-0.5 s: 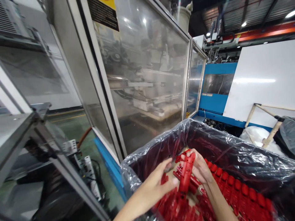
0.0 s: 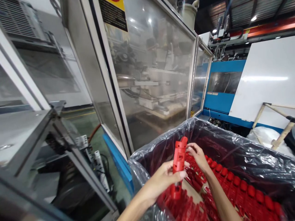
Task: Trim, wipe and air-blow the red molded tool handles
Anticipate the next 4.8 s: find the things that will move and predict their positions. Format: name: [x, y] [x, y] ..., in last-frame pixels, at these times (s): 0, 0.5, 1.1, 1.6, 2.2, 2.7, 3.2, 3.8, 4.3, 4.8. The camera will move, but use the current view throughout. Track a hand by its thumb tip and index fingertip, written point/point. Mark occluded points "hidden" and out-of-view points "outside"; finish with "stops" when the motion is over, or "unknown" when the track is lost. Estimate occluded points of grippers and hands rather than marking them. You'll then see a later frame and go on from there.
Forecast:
red molded tool handle: [178, 167] [168, 159] [166, 164] [170, 170] [156, 160] [157, 161] [161, 166] [156, 158] stops
red molded tool handle: hidden hidden [192, 170] [187, 171] [167, 153] [168, 156] [174, 167] [168, 155] stops
red molded tool handle: hidden hidden hidden hidden [186, 167] [190, 162] [187, 158] hidden hidden hidden
left hand: [189, 176]/[189, 168] [179, 162]/[178, 155] [181, 163]/[179, 157] [182, 181]/[184, 163] [169, 153]/[170, 147] [169, 156]/[172, 151] [173, 170]/[180, 164] [168, 157]/[173, 153] [168, 158]/[172, 149] [170, 159]/[174, 154]
right hand: [188, 146]/[186, 147] [175, 169]/[177, 165] [195, 151]/[192, 144] [198, 141]/[185, 129] [184, 165]/[186, 162] [193, 154]/[185, 155] [192, 151]/[184, 152] [200, 190]/[204, 189] [199, 205]/[201, 198] [218, 173]/[214, 173]

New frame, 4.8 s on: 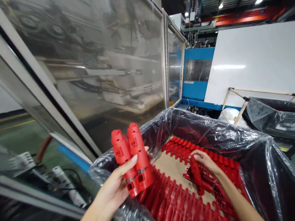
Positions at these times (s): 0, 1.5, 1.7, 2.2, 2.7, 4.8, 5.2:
red molded tool handle: hidden [194, 184] [192, 181] [192, 158] [198, 154] hidden hidden
left hand: [141, 159]/[145, 152] [141, 158]/[145, 151] [141, 158]/[146, 151] [144, 159]/[146, 153] [147, 160]/[147, 152] [140, 157]/[142, 146] [140, 156]/[142, 148]
right hand: [194, 156]/[191, 157] [183, 178]/[184, 172] [182, 174]/[183, 172] [199, 140]/[193, 139] [211, 134]/[205, 130] unknown

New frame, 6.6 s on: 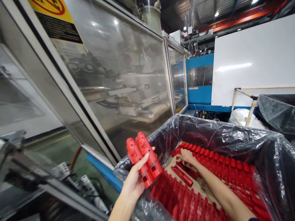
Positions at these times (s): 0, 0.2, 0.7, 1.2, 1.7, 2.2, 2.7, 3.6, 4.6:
red molded tool handle: [137, 162] [138, 161] [140, 161] [140, 163] [140, 163] [130, 176] [129, 175] [131, 173] [129, 162]
red molded tool handle: [148, 155] [150, 154] [151, 155] [150, 156] [150, 156] [145, 171] [143, 165] [145, 164] [145, 156]
red molded tool handle: hidden hidden [196, 163] [184, 152] [174, 151] [150, 150] [149, 153] [152, 154] [130, 139]
left hand: [150, 156]/[152, 149] [151, 155]/[154, 149] [152, 156]/[154, 150] [153, 156]/[154, 150] [152, 157]/[154, 152] [144, 179]/[148, 163] [147, 170]/[147, 160] [148, 170]/[150, 158] [153, 163]/[152, 154]
right hand: [176, 155]/[177, 152] [190, 166]/[191, 163] [195, 151]/[190, 150] [190, 133]/[183, 130] [179, 133]/[169, 128] [142, 129]/[131, 129] [135, 136]/[126, 134] [146, 132]/[139, 132] unknown

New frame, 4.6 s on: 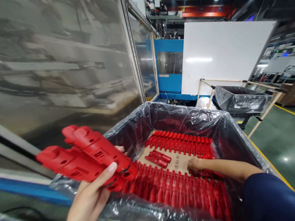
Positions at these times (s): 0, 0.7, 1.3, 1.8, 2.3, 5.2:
red molded tool handle: [76, 167] [83, 171] [91, 181] outside hidden hidden
red molded tool handle: [105, 153] [110, 159] [115, 167] outside hidden hidden
red molded tool handle: [74, 135] [77, 137] [87, 140] hidden hidden hidden
pair of red molded tool handles: hidden [193, 147] [154, 150] hidden hidden hidden
left hand: [119, 159]/[117, 149] [118, 162]/[119, 150] [117, 171]/[122, 155] outside/[100, 217] unknown

